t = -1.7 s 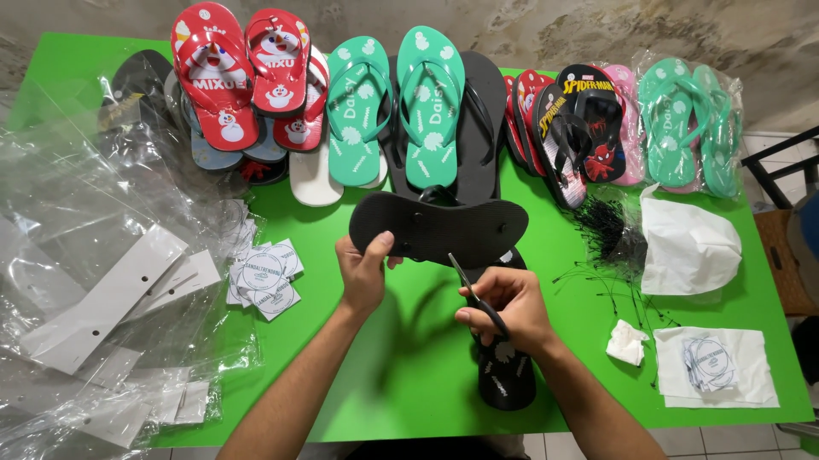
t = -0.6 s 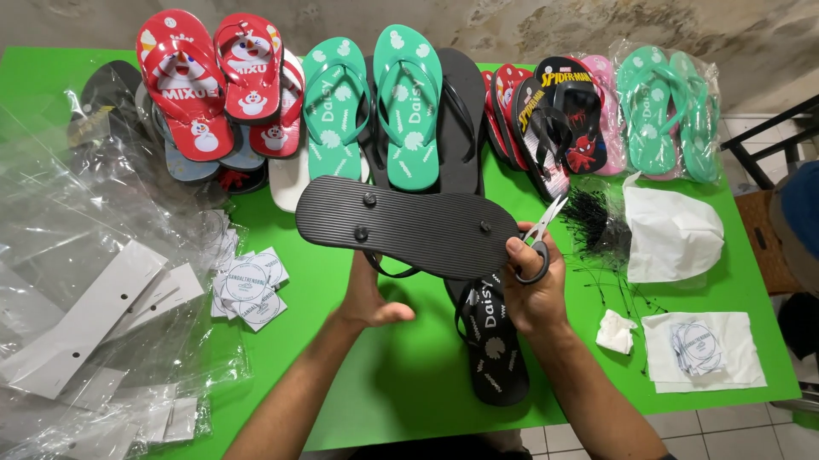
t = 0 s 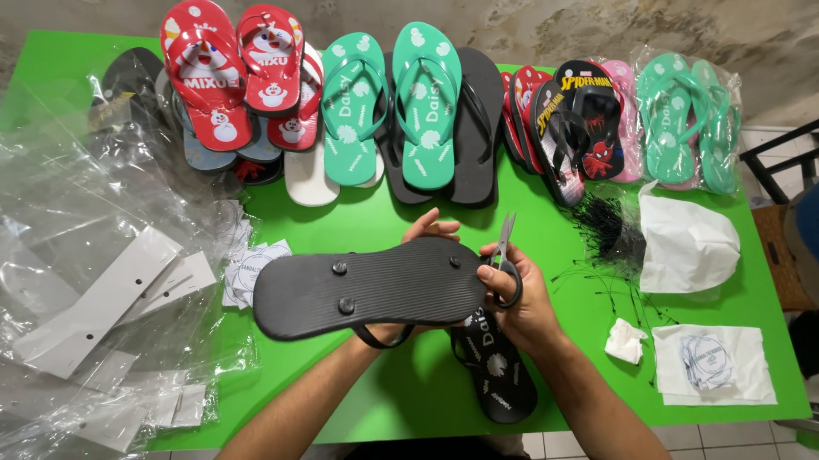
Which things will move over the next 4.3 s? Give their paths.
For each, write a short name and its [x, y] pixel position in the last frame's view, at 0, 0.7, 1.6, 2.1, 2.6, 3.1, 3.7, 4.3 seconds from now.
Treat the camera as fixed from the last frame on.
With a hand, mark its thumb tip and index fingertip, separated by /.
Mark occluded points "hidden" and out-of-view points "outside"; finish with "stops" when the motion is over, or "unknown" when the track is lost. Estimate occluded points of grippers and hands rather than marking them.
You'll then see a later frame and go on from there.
black Daisy flip-flop: [374, 289] [355, 245] [360, 226] [361, 215] [365, 217] [365, 219] [367, 220] [388, 223]
black-handled scissors: [502, 262] [481, 280] [457, 295] [455, 291] [452, 293] [454, 293] [457, 293] [488, 289]
left hand: [443, 267]/[431, 211] [444, 317]/[439, 276] [401, 323]/[414, 229] [402, 312]/[405, 226] [385, 313]/[408, 226] [399, 321]/[410, 237] [375, 317]/[386, 262] [433, 329]/[442, 269]
right hand: [478, 268]/[483, 249] [454, 299]/[465, 265] [465, 304]/[454, 284] [452, 297]/[459, 285] [448, 300]/[456, 289] [452, 301]/[457, 289] [458, 300]/[461, 288] [458, 294]/[488, 267]

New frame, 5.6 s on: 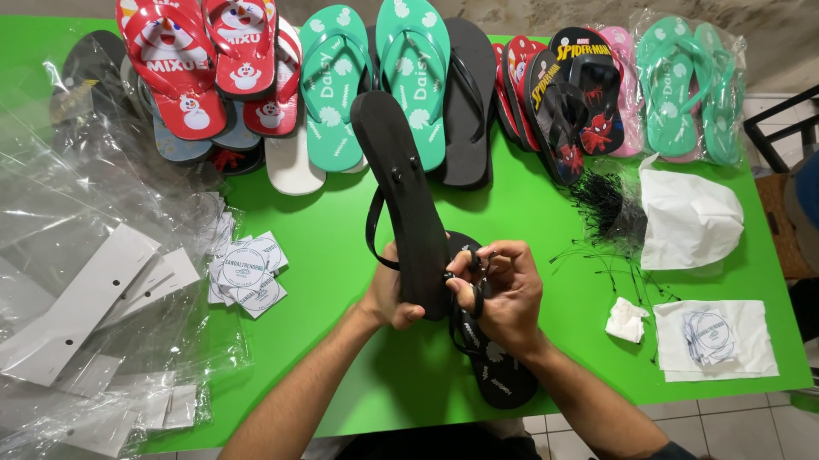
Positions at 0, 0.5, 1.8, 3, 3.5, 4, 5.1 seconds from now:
black Daisy flip-flop: [404, 207] [389, 212] [394, 221] [396, 262] [392, 258] [391, 245] [381, 242]
black-handled scissors: [477, 275] [489, 272] [513, 273] [476, 300] [468, 298] [486, 284] [479, 291]
left hand: [428, 317]/[448, 253] [425, 318]/[435, 260] [442, 314]/[404, 211] [429, 311]/[443, 263] [424, 316]/[432, 269] [434, 285]/[432, 285] [434, 276]/[432, 279]
right hand: [446, 281]/[480, 252] [456, 277]/[494, 247] [462, 275]/[519, 242] [448, 314]/[478, 267] [432, 315]/[457, 272] [450, 299]/[475, 261] [503, 308]/[495, 287]

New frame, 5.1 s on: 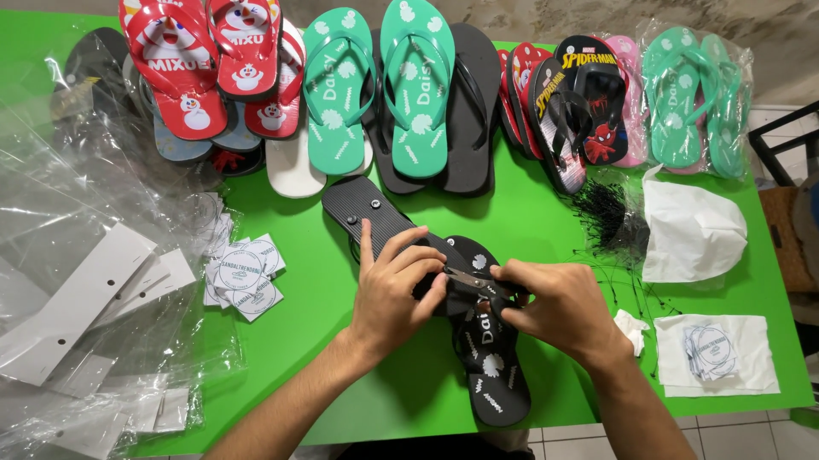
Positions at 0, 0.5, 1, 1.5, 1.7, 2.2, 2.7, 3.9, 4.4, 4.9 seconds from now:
black-handled scissors: [486, 289] [485, 291] [482, 293] [485, 295] [483, 298] [484, 299] [482, 298] [482, 304] stops
right hand: [510, 307]/[503, 284] [509, 313]/[502, 291] [504, 316]/[504, 299] [503, 318]/[501, 302] [499, 319]/[499, 301] [503, 320]/[496, 301] [501, 319]/[498, 302] [498, 333]/[494, 308] [501, 330]/[499, 312] [494, 332]/[495, 315]

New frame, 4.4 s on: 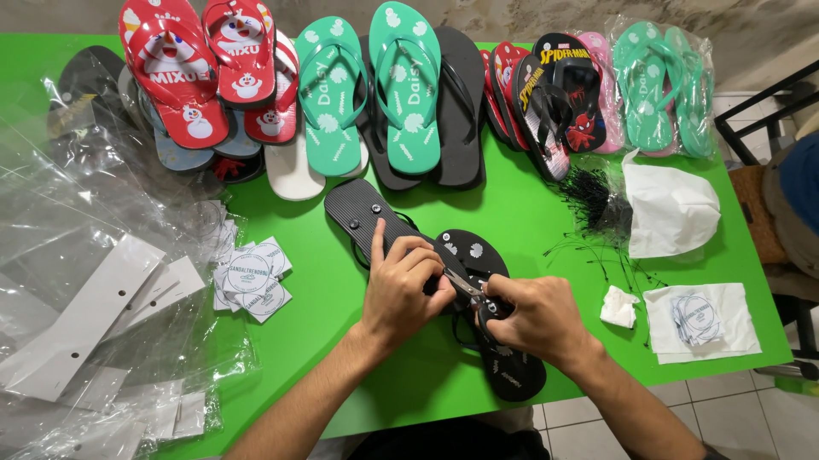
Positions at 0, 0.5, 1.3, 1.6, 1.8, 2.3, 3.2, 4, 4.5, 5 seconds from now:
black Daisy flip-flop: [392, 235] [391, 236] [390, 236] [391, 236] [391, 236] [390, 234] [396, 236] [417, 308] [413, 256] [394, 225]
black-handled scissors: [476, 295] [474, 296] [475, 295] [475, 295] [475, 296] [479, 294] [482, 293] [480, 255] [462, 247] [460, 254]
left hand: [442, 275]/[438, 279] [441, 274]/[437, 278] [441, 273]/[435, 279] [440, 274]/[435, 280] [441, 274]/[435, 278] [440, 274]/[434, 275] [443, 276]/[436, 279] [375, 322]/[382, 302] [360, 238]/[377, 224] [359, 226]/[372, 198]
right hand: [498, 319]/[494, 301] [491, 321]/[490, 304] [482, 319]/[486, 301] [481, 317]/[489, 302] [487, 316]/[490, 301] [498, 320]/[489, 297] [481, 311]/[487, 293] [461, 276]/[474, 230] [439, 257]/[455, 216] [438, 260]/[449, 225]

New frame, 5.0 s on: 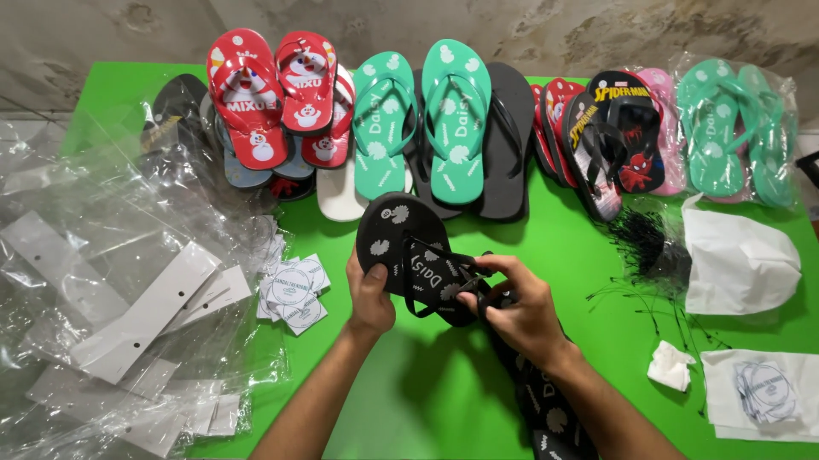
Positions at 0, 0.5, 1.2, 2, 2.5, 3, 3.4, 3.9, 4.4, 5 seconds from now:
black Daisy flip-flop: [418, 259] [410, 270] [448, 307] [439, 321] [439, 332] [452, 338] [454, 338] [456, 336] [455, 325] [456, 314]
black-handled scissors: [484, 291] [498, 289] [497, 302] [519, 296] [516, 291] [516, 286] [515, 290] [504, 296] [500, 295] [486, 305]
left hand: [384, 258]/[400, 231] [382, 232]/[387, 252] [448, 263]/[448, 275] [437, 263]/[444, 250] [452, 270]/[453, 259] [449, 264]/[456, 262] [448, 259]/[459, 260] [454, 257]/[463, 256] [432, 240]/[433, 243] [428, 241]/[417, 251]
right hand: [462, 294]/[475, 262] [476, 291]/[494, 258] [476, 302]/[487, 276] [486, 306]/[498, 278] [489, 308]/[500, 280] [491, 304]/[496, 279] [489, 308]/[494, 281] [480, 322]/[487, 286] [479, 314]/[484, 290] [466, 321]/[473, 302]

